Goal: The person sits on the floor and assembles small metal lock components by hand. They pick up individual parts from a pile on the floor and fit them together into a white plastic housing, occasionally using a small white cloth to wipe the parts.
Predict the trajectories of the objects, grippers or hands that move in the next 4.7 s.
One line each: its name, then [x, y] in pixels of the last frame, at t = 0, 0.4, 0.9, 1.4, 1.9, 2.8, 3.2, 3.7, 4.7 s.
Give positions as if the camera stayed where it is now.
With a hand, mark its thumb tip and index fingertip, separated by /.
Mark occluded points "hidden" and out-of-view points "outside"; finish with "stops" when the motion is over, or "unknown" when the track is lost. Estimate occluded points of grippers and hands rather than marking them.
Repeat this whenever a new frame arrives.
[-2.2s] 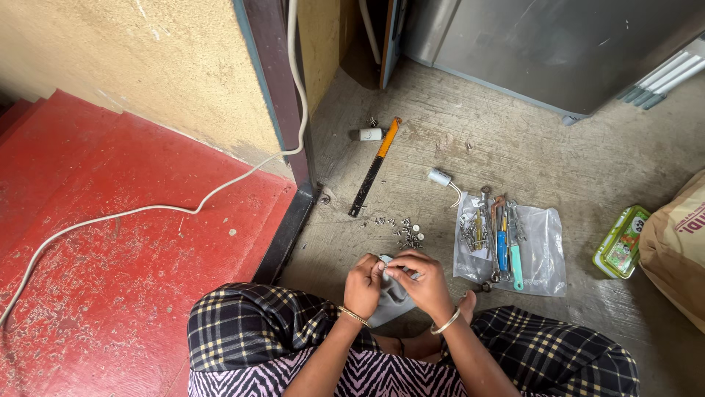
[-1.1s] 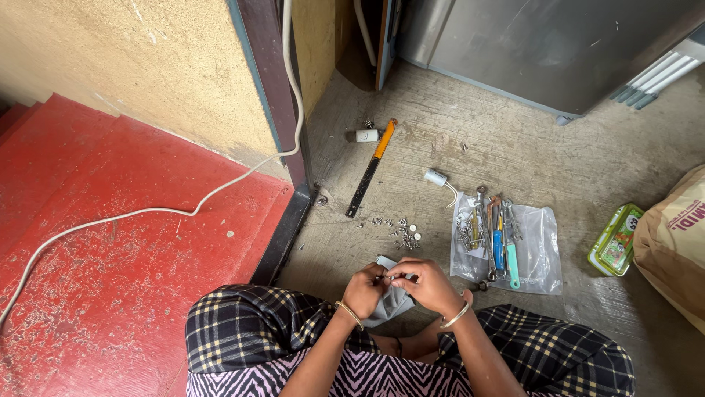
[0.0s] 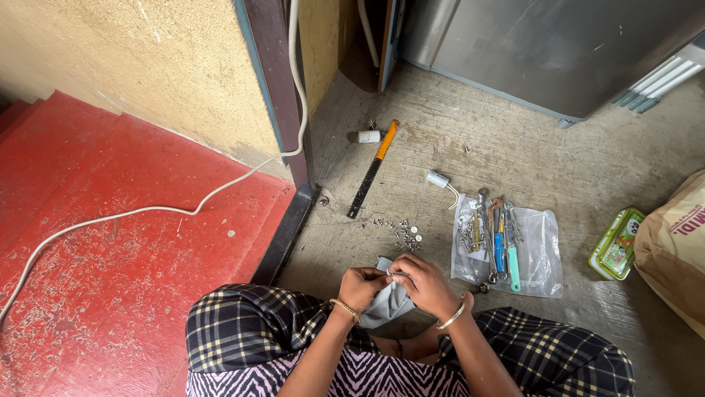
small light grey cloth: [387, 300] [389, 301] [395, 298] [396, 290] [391, 289] [383, 296] [387, 297] [388, 298] [387, 291]
left hand: [389, 280]/[387, 278] [389, 280]/[387, 274] [393, 279]/[389, 278] [381, 273]/[377, 267] [369, 272]/[370, 268] [382, 279]/[388, 279] [385, 280]/[389, 275] [381, 267]/[389, 264] [383, 279]/[375, 271]
right hand: [392, 277]/[396, 272] [391, 272]/[393, 270] [396, 262]/[402, 281] [417, 260]/[417, 265] [423, 247]/[419, 242] [388, 272]/[387, 267] [395, 274]/[395, 271] [398, 273]/[397, 264] [399, 262]/[402, 256]

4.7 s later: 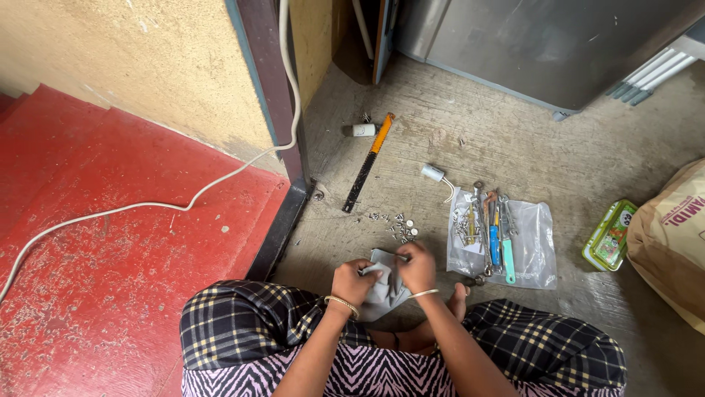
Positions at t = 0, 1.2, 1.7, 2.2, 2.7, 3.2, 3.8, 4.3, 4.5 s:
small metal screw: [400, 257] [389, 269] [383, 265] hidden hidden hidden hidden hidden hidden
left hand: [380, 272]/[372, 265] [387, 276]/[383, 271] [378, 270]/[379, 265] [384, 271]/[382, 271] [379, 263]/[378, 264] [377, 263]/[377, 265] [360, 250]/[363, 255] [372, 273]/[369, 268] [381, 281]/[375, 278]
right hand: [396, 256]/[399, 250] [396, 272]/[394, 266] [387, 268]/[388, 264] [391, 265]/[395, 268] [387, 267]/[388, 263] [382, 264]/[386, 261] [416, 244]/[418, 265] [457, 229]/[468, 230] [399, 235]/[391, 230]

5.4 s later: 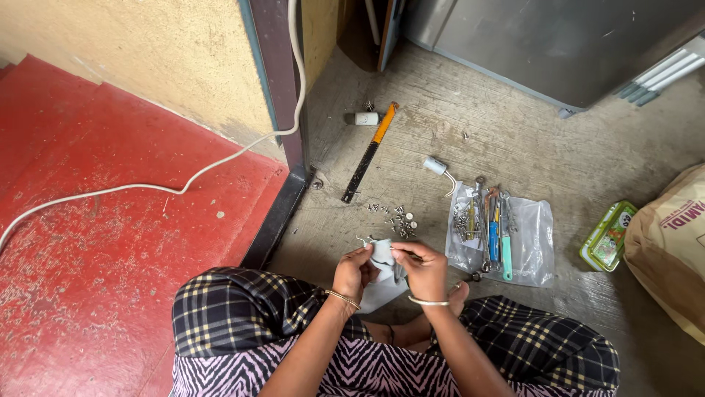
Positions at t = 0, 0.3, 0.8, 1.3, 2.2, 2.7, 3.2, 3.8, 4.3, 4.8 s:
small metal screw: [391, 247] hidden hidden hidden hidden [388, 247] [380, 251] [387, 259] stops
left hand: [369, 245]/[376, 257] [375, 249]/[375, 265] [374, 247]/[378, 260] [372, 248]/[372, 263] [373, 249]/[375, 263] [380, 257]/[387, 254] [379, 252]/[385, 252] [390, 260]/[389, 263] [386, 264]/[384, 268] [384, 261]/[376, 269]
right hand: [394, 252]/[395, 245] [392, 253]/[391, 249] [387, 257]/[387, 253] [389, 254]/[385, 250] [395, 250]/[393, 243] [396, 250]/[395, 243] [385, 258]/[385, 249] [393, 264]/[391, 256] [386, 264]/[390, 261] [386, 257]/[392, 266]

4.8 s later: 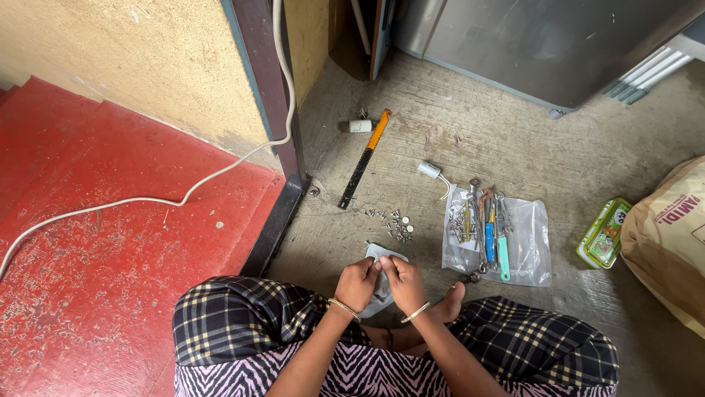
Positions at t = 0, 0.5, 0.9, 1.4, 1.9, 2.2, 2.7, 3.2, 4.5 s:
small light grey cloth: [381, 286] [377, 288] [379, 285] [379, 284] [384, 287] [381, 287] [379, 285] [381, 284] [387, 270]
left hand: [379, 264]/[372, 272] [370, 261]/[372, 261] [366, 259]/[368, 255] [368, 258]/[376, 257] [374, 267]/[377, 260] [377, 265]/[374, 265] [377, 262]/[378, 262] [380, 266]/[378, 264] [387, 273]/[358, 252]
right hand: [381, 260]/[388, 270] [379, 265]/[378, 262] [386, 261]/[385, 257] [388, 265]/[387, 258] [386, 263]/[386, 261] [386, 264]/[386, 258] [386, 264]/[387, 256] [388, 256]/[389, 269] [386, 192]/[377, 170]

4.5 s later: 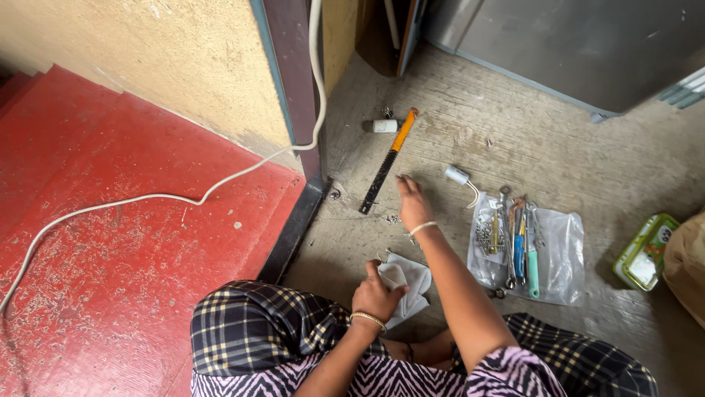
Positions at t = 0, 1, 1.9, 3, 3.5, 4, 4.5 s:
small light grey cloth: [405, 283] [407, 277] [401, 294] [401, 298] [405, 297] [404, 298] [404, 303]
left hand: [406, 287]/[375, 262] [398, 309]/[402, 304] [401, 284]/[385, 252] [399, 281]/[373, 250] [394, 275]/[404, 262] [403, 276]/[408, 266] [407, 283]/[407, 280]
right hand: [407, 199]/[398, 176] [343, 251]/[334, 248] [416, 277]/[415, 269] [409, 281]/[408, 276] [415, 272]/[414, 266] [414, 272]/[411, 269] [421, 282]/[420, 265]

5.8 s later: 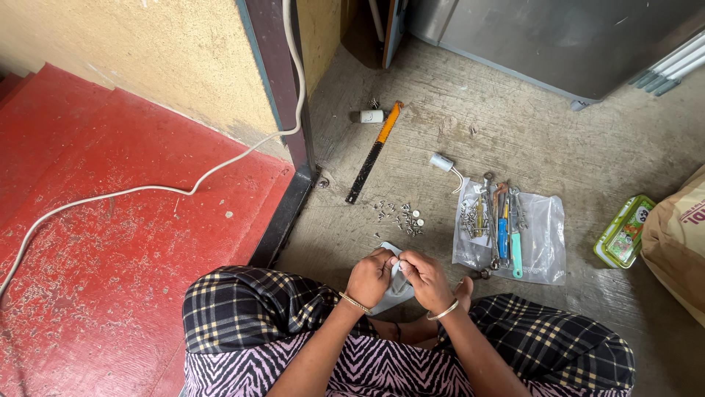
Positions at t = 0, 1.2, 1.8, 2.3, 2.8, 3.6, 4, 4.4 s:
small metal screw: hidden hidden hidden hidden hidden [379, 213] [393, 268] hidden
left hand: [394, 259]/[392, 261] [396, 261]/[392, 258] [400, 263]/[393, 263] [403, 267]/[396, 269] [385, 271]/[390, 268] [359, 292]/[367, 290] [373, 264]/[369, 255] [384, 277]/[378, 255]
right hand: [401, 263]/[401, 260] [399, 255]/[406, 254] [399, 253]/[413, 266] [403, 253]/[412, 268] [462, 213]/[474, 211] [378, 211]/[379, 206] [392, 269]/[395, 262] [410, 263]/[411, 256]

